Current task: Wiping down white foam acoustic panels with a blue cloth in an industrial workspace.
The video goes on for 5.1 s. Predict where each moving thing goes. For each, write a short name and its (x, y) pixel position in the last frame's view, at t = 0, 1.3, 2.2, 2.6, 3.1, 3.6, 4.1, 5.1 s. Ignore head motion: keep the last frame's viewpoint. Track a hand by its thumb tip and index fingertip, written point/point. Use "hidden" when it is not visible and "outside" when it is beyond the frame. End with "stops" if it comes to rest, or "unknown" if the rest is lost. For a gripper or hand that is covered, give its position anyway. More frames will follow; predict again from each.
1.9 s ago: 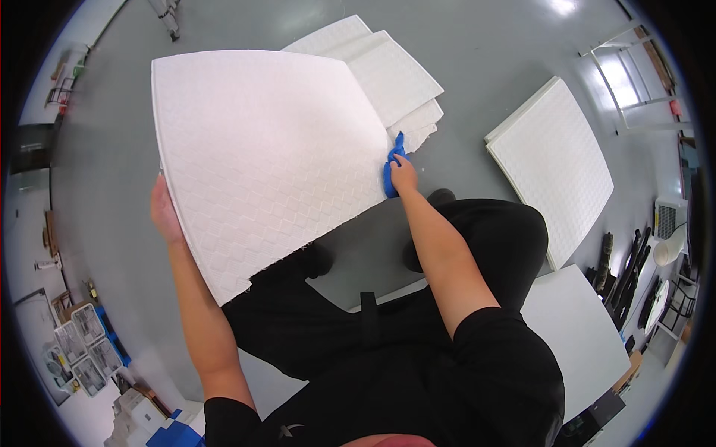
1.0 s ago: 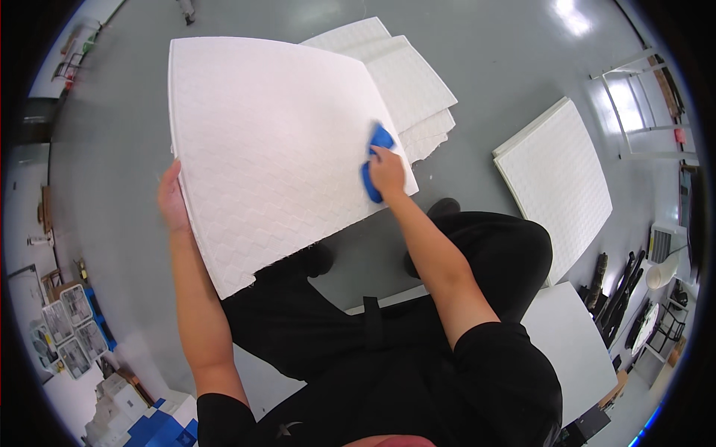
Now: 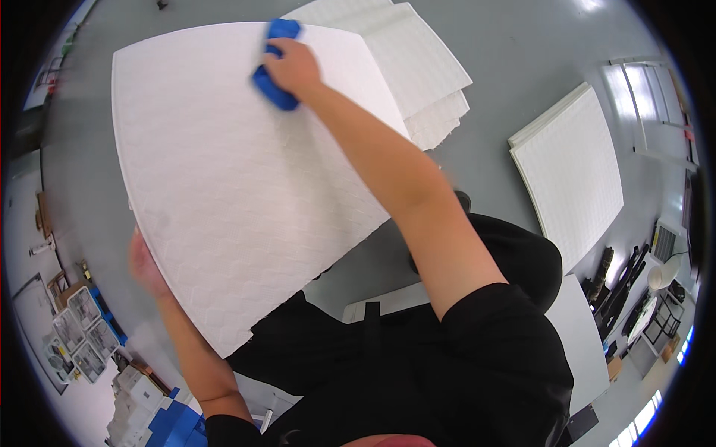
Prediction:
blue cloth: (275, 65) (362, 177) (178, 183) (368, 184) (419, 202) (399, 199) (439, 144) (451, 139)
white foam panel with torn edge: (253, 162) (252, 180) (248, 177) (254, 178) (276, 177) (276, 150) (308, 99) (345, 88)
left hand: (133, 234)/(154, 200) (146, 200)/(167, 166) (115, 215)/(156, 157) (127, 202)/(168, 160) (130, 198)/(168, 158) (180, 236)/(163, 175) (198, 165)/(190, 119) (262, 143)/(258, 120)
right hand: (267, 61)/(271, 48) (355, 170)/(355, 151) (172, 189)/(161, 161) (365, 187)/(362, 169) (417, 187)/(410, 188) (399, 180)/(391, 173) (440, 125)/(434, 122) (451, 121)/(441, 125)

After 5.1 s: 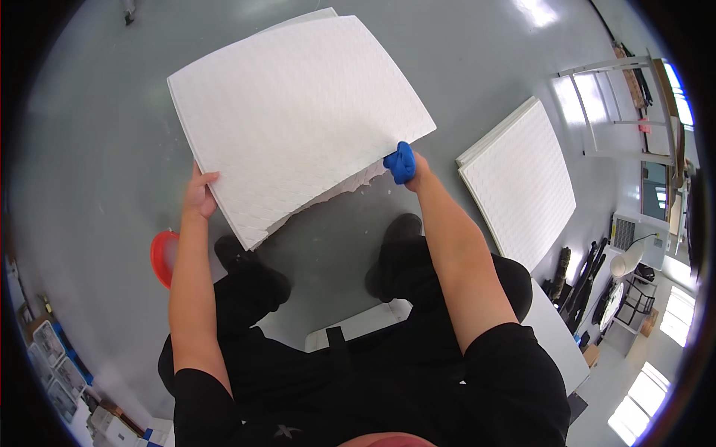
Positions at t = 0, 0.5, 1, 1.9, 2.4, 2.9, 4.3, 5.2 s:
blue cloth: (401, 163) (418, 175) (519, 140) (478, 231) (495, 237) (571, 225) (381, 264) (326, 330)
white foam panel with torn edge: (298, 116) (273, 157) (431, 255) stops
white square foam panel: (521, 181) (521, 181) (521, 181) (521, 181) (529, 195) (574, 194) (207, 204) (219, 228)
left hand: (217, 173)/(213, 149) (217, 166)/(223, 165) (208, 156)/(200, 151) (254, 215)/(248, 198) (272, 225)/(267, 207) (281, 239)/(281, 219) (78, 325)/(85, 250) (80, 262)/(100, 202)
right hand: (401, 146)/(391, 150) (419, 158)/(413, 169) (525, 129)/(513, 136) (487, 229)/(486, 230) (509, 229)/(501, 227) (587, 229)/(577, 213) (386, 222)/(351, 220) (328, 294)/(282, 298)

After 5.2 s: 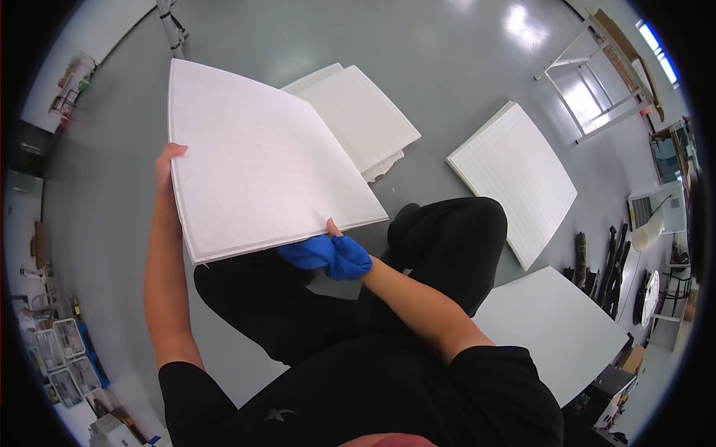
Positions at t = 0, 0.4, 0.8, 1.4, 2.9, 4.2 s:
blue cloth: (330, 256) (381, 200) (238, 177) (332, 200) (194, 198) (343, 210)
white square foam panel: (263, 168) (255, 161) (254, 167) (250, 173) (246, 179) (245, 172)
left hand: (182, 147)/(199, 134) (188, 154)/(197, 131) (167, 166)/(187, 156) (163, 186)/(178, 180) (165, 167)/(185, 157) (168, 164)/(181, 155)
right hand: (330, 217)/(298, 227) (386, 170)/(352, 169) (240, 200)/(235, 174) (329, 199)/(330, 190) (205, 220)/(195, 198) (337, 208)/(338, 197)

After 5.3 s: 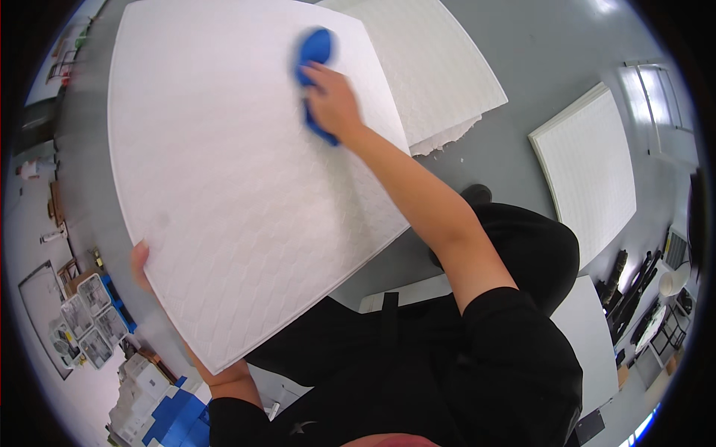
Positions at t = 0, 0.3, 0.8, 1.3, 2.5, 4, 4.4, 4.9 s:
blue cloth: (314, 83) (278, 48) (267, 33) (353, 53) (403, 152) (396, 137) (378, 142) (371, 103)
white square foam panel: (248, 156) (249, 159) (239, 155) (243, 160) (285, 168) (273, 177) (269, 191) (265, 174)
left hand: (139, 245)/(164, 213) (139, 248)/(166, 212) (151, 265)/(177, 209) (151, 254)/(172, 215) (155, 221)/(140, 137) (143, 221)/(156, 161) (154, 216)/(160, 162) (133, 228)/(155, 180)
right hand: (313, 91)/(307, 72) (281, 50)/(275, 33) (265, 17)/(266, 3) (358, 51)/(357, 39) (403, 143)/(399, 136) (414, 131)/(402, 130) (363, 152)/(374, 131) (355, 109)/(363, 95)

